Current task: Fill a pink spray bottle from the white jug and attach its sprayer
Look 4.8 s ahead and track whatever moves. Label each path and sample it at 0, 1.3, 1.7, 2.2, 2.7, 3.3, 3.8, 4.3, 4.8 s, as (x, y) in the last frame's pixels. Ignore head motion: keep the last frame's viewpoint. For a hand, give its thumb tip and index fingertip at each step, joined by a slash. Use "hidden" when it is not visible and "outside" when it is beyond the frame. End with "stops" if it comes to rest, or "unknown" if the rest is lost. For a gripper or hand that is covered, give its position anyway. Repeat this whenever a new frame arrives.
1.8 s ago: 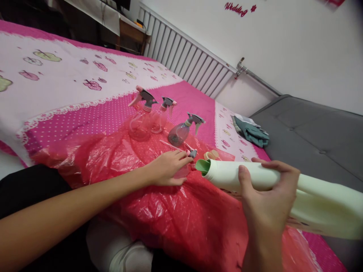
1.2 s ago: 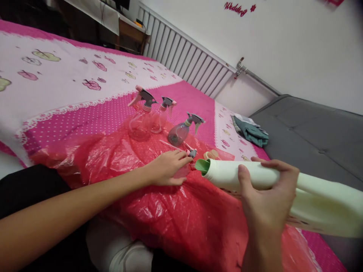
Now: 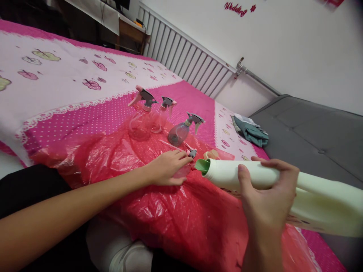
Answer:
white detergent jug with green spout: (288, 196) (287, 195) (287, 194) (287, 195) (286, 195) (254, 185) (249, 180) (246, 177) (252, 181)
translucent pink spray bottle: (180, 172) (180, 173) (180, 173) (180, 173) (180, 171) (176, 162) (172, 154) stops
left hand: (184, 177)/(193, 163) (184, 177)/(192, 163) (184, 177)/(193, 163) (185, 178)/(193, 164) (184, 176)/(192, 163) (180, 169)/(187, 154) (178, 155)/(179, 140) (178, 158)/(177, 144) (177, 159)/(176, 143)
right hand: (240, 166)/(260, 164) (241, 166)/(260, 164) (241, 166)/(261, 163) (240, 165)/(260, 163) (240, 165)/(260, 165) (250, 159)/(268, 166) unknown

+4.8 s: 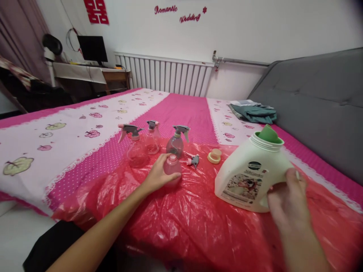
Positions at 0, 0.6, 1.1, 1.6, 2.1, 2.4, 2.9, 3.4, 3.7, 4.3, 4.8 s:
white detergent jug with green spout: (252, 175) (259, 165) (260, 166) (262, 172) stops
grey and pink trigger sprayer head: (194, 161) (194, 161) (194, 161) (194, 161) (194, 161) (194, 161) (196, 159) (209, 156) (221, 147) (228, 146) (224, 141)
right hand: (286, 167)/(288, 170) (299, 160)/(296, 158) (295, 166)/(297, 164) (286, 177)/(304, 178) (275, 190)/(289, 189) (195, 159)/(198, 156) (190, 159)/(195, 154) (202, 156)/(206, 152) (215, 148)/(213, 137) (222, 150)/(221, 135) (217, 146)/(212, 130)

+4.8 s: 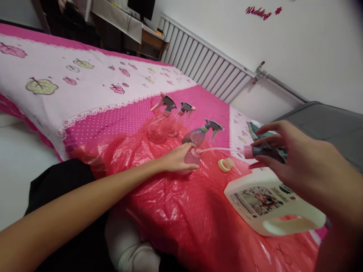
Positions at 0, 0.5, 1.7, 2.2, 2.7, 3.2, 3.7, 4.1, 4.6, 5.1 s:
grey and pink trigger sprayer head: (265, 153) (213, 143) (211, 142) (210, 140) (208, 141) (208, 142) (206, 145) stops
left hand: (199, 167)/(198, 151) (196, 145)/(200, 153) (200, 148)/(203, 144) (199, 144)/(203, 144) (199, 143)/(202, 144) (199, 145)/(203, 143) (193, 138)/(203, 145) (201, 147)/(202, 146) (202, 151)/(204, 148) (204, 153)/(201, 152)
right hand: (254, 155)/(256, 137) (215, 143)/(203, 138) (212, 140)/(204, 139) (213, 138)/(203, 137) (208, 140)/(200, 139) (208, 140)/(202, 137) (206, 141)/(201, 139) (205, 143)/(201, 141) (203, 143)/(202, 140) (218, 135)/(204, 138)

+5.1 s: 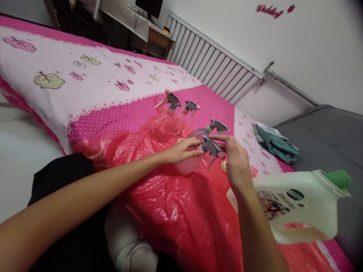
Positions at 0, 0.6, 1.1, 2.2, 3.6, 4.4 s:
grey and pink trigger sprayer head: (211, 147) (209, 147) (207, 145) (207, 139) (212, 137) (208, 139)
left hand: (208, 153)/(205, 152) (205, 153)/(205, 153) (204, 148)/(207, 142) (202, 148)/(200, 143) (209, 152)/(210, 145) (207, 150)/(208, 148)
right hand: (224, 134)/(209, 138) (207, 154)/(201, 139) (201, 147)/(203, 139) (199, 139)/(206, 142) (211, 143)/(212, 147) (207, 144)/(209, 151)

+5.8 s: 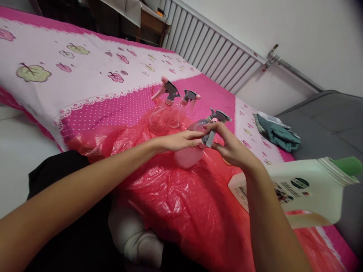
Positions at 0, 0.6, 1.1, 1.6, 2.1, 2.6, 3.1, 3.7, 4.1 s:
left hand: (207, 145)/(212, 144) (209, 147)/(205, 142) (206, 144)/(207, 142) (208, 139)/(206, 136) (207, 141)/(204, 137) (209, 139)/(208, 138) (203, 137)/(208, 138) (206, 129)/(201, 132) (194, 118)/(202, 133)
right hand: (205, 142)/(206, 136) (202, 141)/(207, 134) (202, 139)/(210, 130) (204, 142)/(205, 128) (201, 142)/(214, 122) (217, 139)/(217, 128) (200, 136)/(204, 127) (200, 138)/(208, 131) (199, 137)/(209, 134)

